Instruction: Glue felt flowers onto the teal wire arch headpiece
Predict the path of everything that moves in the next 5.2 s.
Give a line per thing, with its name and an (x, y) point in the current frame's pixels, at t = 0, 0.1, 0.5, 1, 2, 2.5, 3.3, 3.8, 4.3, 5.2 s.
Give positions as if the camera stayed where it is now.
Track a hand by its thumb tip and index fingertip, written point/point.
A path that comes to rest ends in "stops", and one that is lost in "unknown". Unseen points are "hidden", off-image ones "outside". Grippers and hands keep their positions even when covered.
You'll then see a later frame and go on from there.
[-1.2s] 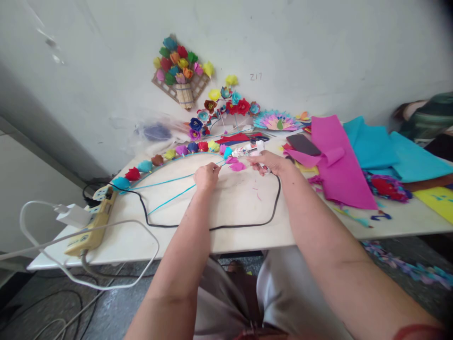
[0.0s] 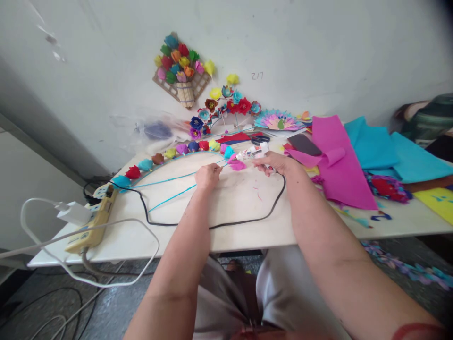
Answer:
white hot glue gun: (255, 151) (255, 151) (254, 150) (257, 150) (260, 140) (262, 137) (259, 140) (258, 140) (256, 144) (250, 147)
pink flower on a teal wire stem: (193, 186) (193, 186) (193, 186) (193, 186) (191, 185) (190, 185) (185, 190) (185, 189) (186, 192) (189, 189)
left hand: (221, 168)/(219, 171) (221, 168)/(220, 172) (222, 168)/(220, 171) (221, 168)/(219, 171) (219, 166)/(216, 169) (218, 165)/(215, 169) (218, 165)/(218, 175) (218, 165)/(216, 173) (213, 164)/(213, 171) (214, 165)/(213, 171)
right hand: (251, 163)/(256, 167) (252, 163)/(257, 167) (251, 163)/(256, 166) (252, 161)/(258, 165) (254, 151)/(256, 155) (254, 148)/(255, 152) (251, 149)/(252, 155) (251, 150)/(252, 155) (249, 153)/(251, 157) (247, 159)/(251, 163)

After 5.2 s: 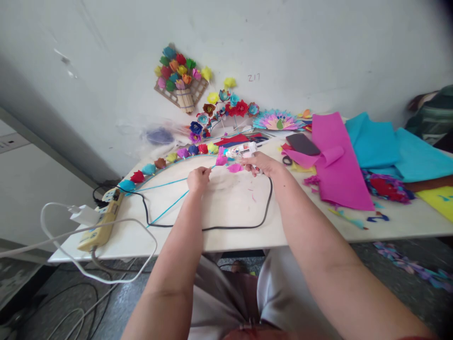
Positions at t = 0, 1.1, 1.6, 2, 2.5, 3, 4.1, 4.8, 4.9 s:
right hand: (239, 162)/(245, 165) (232, 166)/(242, 168) stops

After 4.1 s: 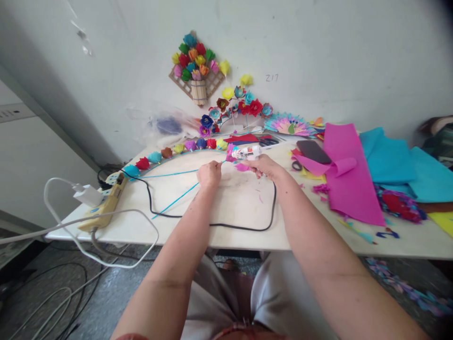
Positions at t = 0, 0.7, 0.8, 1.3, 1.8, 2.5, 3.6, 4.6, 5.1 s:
white hot glue gun: (248, 152) (247, 152) (248, 152) (248, 152) (254, 147) (247, 152) (269, 151) (258, 166) (249, 172)
right hand: (242, 163)/(250, 167) (243, 164)/(248, 166) (242, 164)/(247, 166) (242, 164)/(247, 166) (246, 158)/(253, 163) (242, 164)/(247, 166) (262, 159)/(266, 158) (255, 160)/(254, 160) (245, 167)/(245, 166)

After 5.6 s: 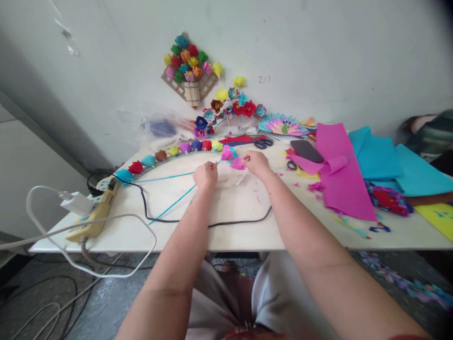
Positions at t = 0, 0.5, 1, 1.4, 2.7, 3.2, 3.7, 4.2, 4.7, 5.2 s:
left hand: (216, 163)/(213, 167) (216, 163)/(213, 168) (217, 164)/(214, 167) (218, 164)/(215, 168) (225, 166)/(221, 169) stops
right hand: (243, 160)/(243, 162) (240, 162)/(241, 156) (241, 164)/(235, 161) (236, 164)/(235, 158) (234, 158)/(234, 158) unknown

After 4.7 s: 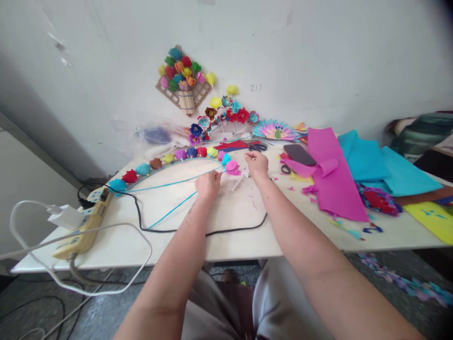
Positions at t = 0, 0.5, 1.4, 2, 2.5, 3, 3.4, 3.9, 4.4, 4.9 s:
right hand: (246, 156)/(245, 155) (234, 166)/(239, 173) (235, 166)/(234, 169) (235, 166)/(235, 168) (241, 163)/(240, 163) (231, 167)/(228, 168) (230, 169)/(227, 170) (231, 169)/(227, 168) (233, 167)/(228, 165) (235, 167)/(228, 164)

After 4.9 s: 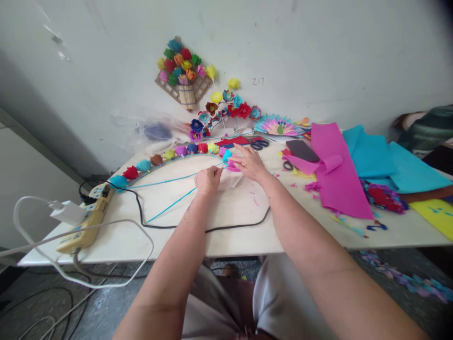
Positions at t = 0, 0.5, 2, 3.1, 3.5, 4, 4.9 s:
white hot glue gun: (241, 177) (241, 177) (241, 177) (241, 177) (241, 177) (241, 177) (249, 169)
right hand: (236, 164)/(229, 160) (247, 155)/(242, 148) (232, 167)/(226, 162) (232, 165)/(228, 165) (232, 165)/(230, 166) (235, 167)/(229, 165) (255, 170)/(259, 163)

